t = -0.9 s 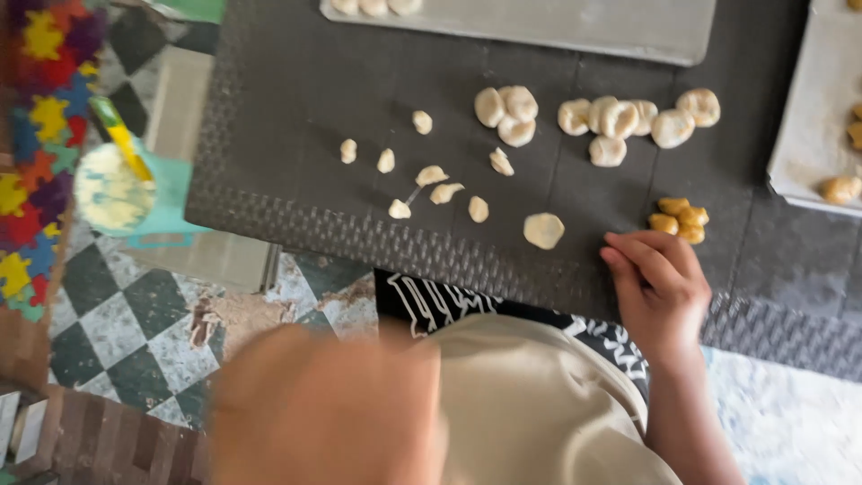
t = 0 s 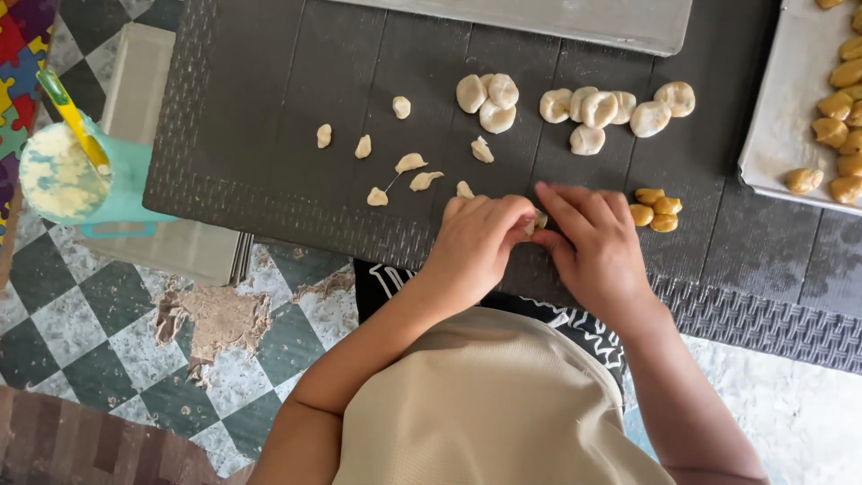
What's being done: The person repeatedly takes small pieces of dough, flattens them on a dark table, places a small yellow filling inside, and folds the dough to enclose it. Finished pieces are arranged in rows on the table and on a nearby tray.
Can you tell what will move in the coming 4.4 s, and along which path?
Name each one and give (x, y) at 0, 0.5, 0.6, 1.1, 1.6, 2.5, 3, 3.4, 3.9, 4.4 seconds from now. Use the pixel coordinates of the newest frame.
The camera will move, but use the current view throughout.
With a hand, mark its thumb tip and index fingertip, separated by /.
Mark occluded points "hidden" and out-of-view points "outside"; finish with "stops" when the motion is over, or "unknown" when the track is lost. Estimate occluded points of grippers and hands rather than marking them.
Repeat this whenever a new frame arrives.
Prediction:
flat round dough wrapper: (535, 222) (540, 256) (547, 253) (535, 249) (536, 239) (537, 223) (590, 110) stops
small white dough piece: (465, 190) (465, 190) (465, 190) (465, 190) (465, 190) (463, 193) (498, 206) (527, 217) stops
yellow filling piece: (641, 214) (641, 214) (641, 214) (641, 214) (641, 214) (641, 214) (641, 214) (638, 221) (633, 230) (621, 193)
left hand: (522, 231)/(529, 218) (528, 266)/(529, 243) (530, 274)/(532, 233) (533, 252)/(537, 238) (518, 248)/(536, 233) (472, 196)/(464, 181) (516, 247)/(520, 200) (526, 265)/(523, 209) (515, 261)/(514, 225) (516, 220)/(516, 218)
right hand: (535, 225)/(539, 190) (531, 270)/(542, 247) (550, 259)/(556, 244) (526, 261)/(536, 237) (533, 244)/(535, 216) (543, 220)/(544, 223) (516, 224)/(515, 214) (529, 246)/(536, 208) (640, 240)/(646, 225) (611, 211)/(622, 190)

